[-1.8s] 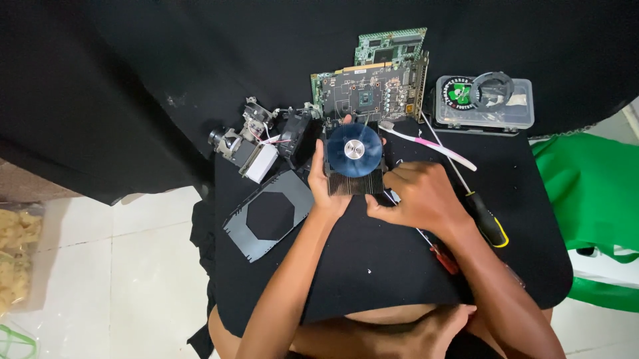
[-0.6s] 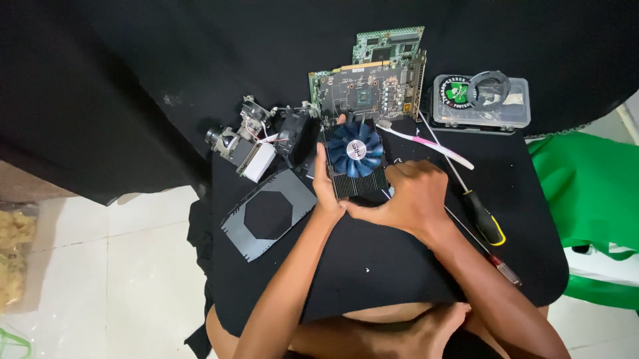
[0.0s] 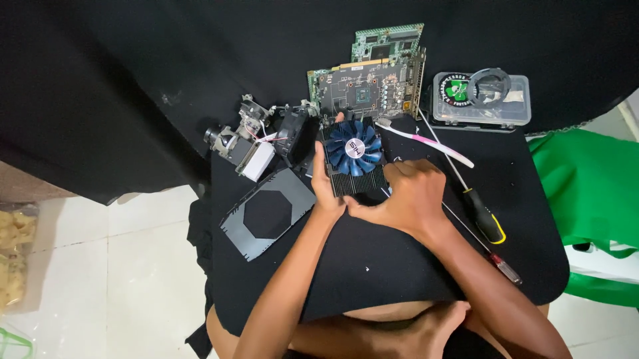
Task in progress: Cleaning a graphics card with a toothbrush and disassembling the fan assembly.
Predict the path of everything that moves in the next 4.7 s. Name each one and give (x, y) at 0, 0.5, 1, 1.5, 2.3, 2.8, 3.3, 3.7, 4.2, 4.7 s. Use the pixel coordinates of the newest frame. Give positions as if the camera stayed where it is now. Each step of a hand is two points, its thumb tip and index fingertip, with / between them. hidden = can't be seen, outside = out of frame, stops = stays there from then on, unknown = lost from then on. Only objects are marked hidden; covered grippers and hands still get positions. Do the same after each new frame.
black heatsink with blue fan: (354, 157) (354, 157) (347, 155) (354, 155) (380, 152) (365, 150) (371, 153) (371, 153) (370, 151) (367, 149)
left hand: (316, 135)/(338, 116) (317, 134)/(338, 117) (313, 134)/(336, 118) (326, 139)/(333, 110) (357, 154)/(358, 133) (351, 150)/(353, 137) (357, 151)/(360, 141) (362, 163)/(356, 156) (362, 150)/(358, 142) (354, 155)/(348, 147)
right hand: (350, 193)/(392, 190) (353, 193)/(390, 190) (359, 190)/(386, 189) (361, 205)/(388, 186) (436, 147)/(376, 187) (419, 129)/(414, 127) (425, 122)/(418, 139) (414, 182)/(414, 160) (382, 207)/(404, 171) (386, 203)/(398, 204)

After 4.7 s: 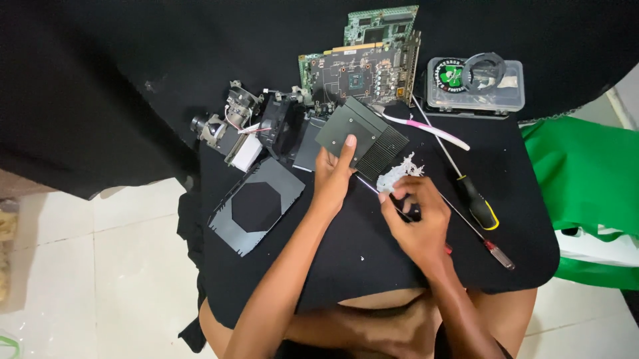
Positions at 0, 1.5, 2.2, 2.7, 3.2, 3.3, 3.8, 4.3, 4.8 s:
black heatsink with blue fan: (361, 138) (362, 141) (362, 143) (360, 138) (352, 173) (342, 173) (327, 165) (332, 174) (339, 178)
long screwdriver with red and clear handle: (462, 216) (427, 210) (427, 206) (434, 212) (528, 196) (526, 197) (429, 183) (469, 166) (500, 204)
left hand: (348, 144)/(342, 136) (348, 138)/(349, 126) (345, 139)/(348, 126) (343, 137)/(347, 125) (338, 142)/(348, 150) (324, 138)/(359, 149) (314, 145)/(357, 140) (279, 135)/(351, 139) (313, 127)/(364, 152)
right hand: (382, 192)/(394, 194) (417, 197)/(415, 195) (424, 199)/(418, 196) (411, 207)/(406, 210) (521, 197)/(530, 203) (506, 200)/(507, 202) (437, 196)/(430, 183) (467, 223)/(473, 188) (544, 228)/(540, 220)

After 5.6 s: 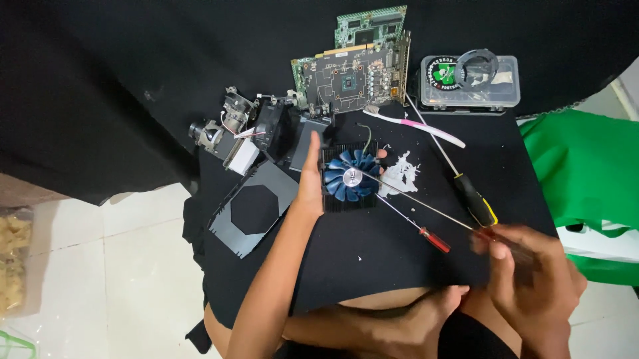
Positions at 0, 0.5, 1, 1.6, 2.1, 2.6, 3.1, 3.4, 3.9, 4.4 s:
long screwdriver with red and clear handle: (449, 217) (445, 222) (446, 224) (447, 221) (446, 224) (440, 207) (440, 199) (431, 194) (432, 186) (414, 204)
right hand: (500, 242)/(502, 231) (492, 254)/(492, 248) (491, 257)/(491, 251) (496, 252)/(497, 248) (492, 252)/(484, 252) (489, 245)/(484, 231) (452, 221)/(503, 229) (478, 201)/(485, 226) (447, 205)/(489, 216) (427, 245)/(451, 249)

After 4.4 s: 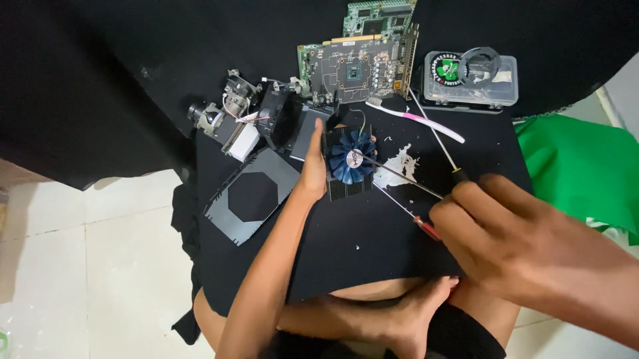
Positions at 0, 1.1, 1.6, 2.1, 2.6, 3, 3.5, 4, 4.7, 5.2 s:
black heatsink with blue fan: (350, 162) (350, 163) (351, 163) (350, 162) (351, 161) (350, 162) (350, 162) (362, 155) (323, 157) (336, 166)
long screwdriver with red and clear handle: (427, 190) (434, 167) (433, 185) (436, 184) (440, 185) (446, 190) (445, 189) (539, 229) (520, 208) (381, 224)
left hand: (320, 121)/(369, 129) (321, 122)/(367, 127) (322, 122)/(369, 130) (322, 121)/(368, 127) (320, 121)/(351, 119) (321, 121)/(368, 126) (321, 121)/(367, 126) (380, 168)/(376, 130) (280, 124)/(330, 113) (292, 124)/(346, 120)
right hand: (439, 230)/(462, 234) (513, 185)/(483, 178) (432, 208)/(469, 215) (470, 196)/(473, 198) (463, 190)/(493, 227) (503, 197)/(505, 237) (481, 192)/(499, 231) (613, 274)/(594, 260) (550, 271)/(541, 245) (413, 228)/(411, 221)

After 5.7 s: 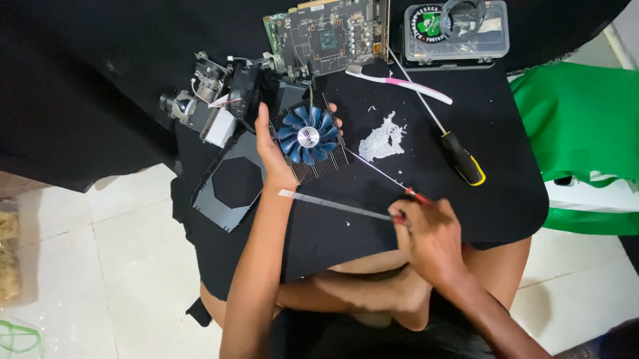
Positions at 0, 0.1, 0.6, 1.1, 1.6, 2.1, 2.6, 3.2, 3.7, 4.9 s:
black heatsink with blue fan: (310, 141) (310, 141) (314, 141) (309, 140) (287, 137) (284, 136) (297, 138) (301, 138) stops
long screwdriver with red and clear handle: (359, 211) (348, 238) (395, 196) (403, 172) (441, 153) (445, 163) (371, 142) (453, 151) (456, 128) (349, 144)
small red-handled screwdriver: (395, 182) (395, 182) (395, 182) (406, 172) (435, 139) (439, 147) (420, 138) (440, 162) stops
left hand: (260, 109)/(317, 97) (260, 108)/(317, 96) (268, 97)/(313, 109) (259, 98)/(307, 109) (225, 109)/(289, 105) (225, 110)/(290, 87) (241, 108)/(296, 102) (248, 106)/(304, 94) (250, 108)/(315, 95) (248, 104)/(302, 108)
right hand: (397, 213)/(394, 210) (382, 223)/(380, 219) (418, 207)/(428, 190) (426, 197)/(424, 188) (459, 182)/(460, 178) (465, 188)/(463, 195) (383, 161)/(407, 137) (464, 164)/(470, 156) (477, 142)/(490, 140) (382, 146)/(387, 139)

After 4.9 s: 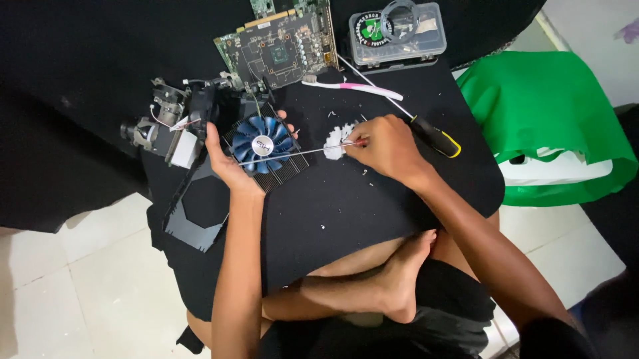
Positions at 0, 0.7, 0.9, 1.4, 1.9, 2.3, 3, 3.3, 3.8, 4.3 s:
long screwdriver with red and clear handle: (315, 151) (344, 188) (344, 201) (345, 142) (341, 149) (340, 157) (337, 185) (334, 186) (339, 150) (339, 131)
crumpled white tissue: (339, 141) (319, 121) stops
left hand: (207, 123)/(260, 122) (210, 123)/(264, 110) (213, 125)/(267, 112) (216, 124)/(272, 110) (213, 120)/(268, 114) (216, 124)/(271, 110) (215, 120)/(265, 117) (214, 116)/(263, 119) (217, 123)/(273, 109) (218, 123)/(273, 109)
right hand: (346, 148)/(349, 141) (377, 186)/(376, 178) (380, 189)/(375, 185) (375, 138)/(372, 130) (372, 150)/(361, 138) (371, 152)/(360, 144) (370, 173)/(361, 165) (365, 172)/(359, 175) (373, 149)/(363, 138) (365, 123)/(354, 120)

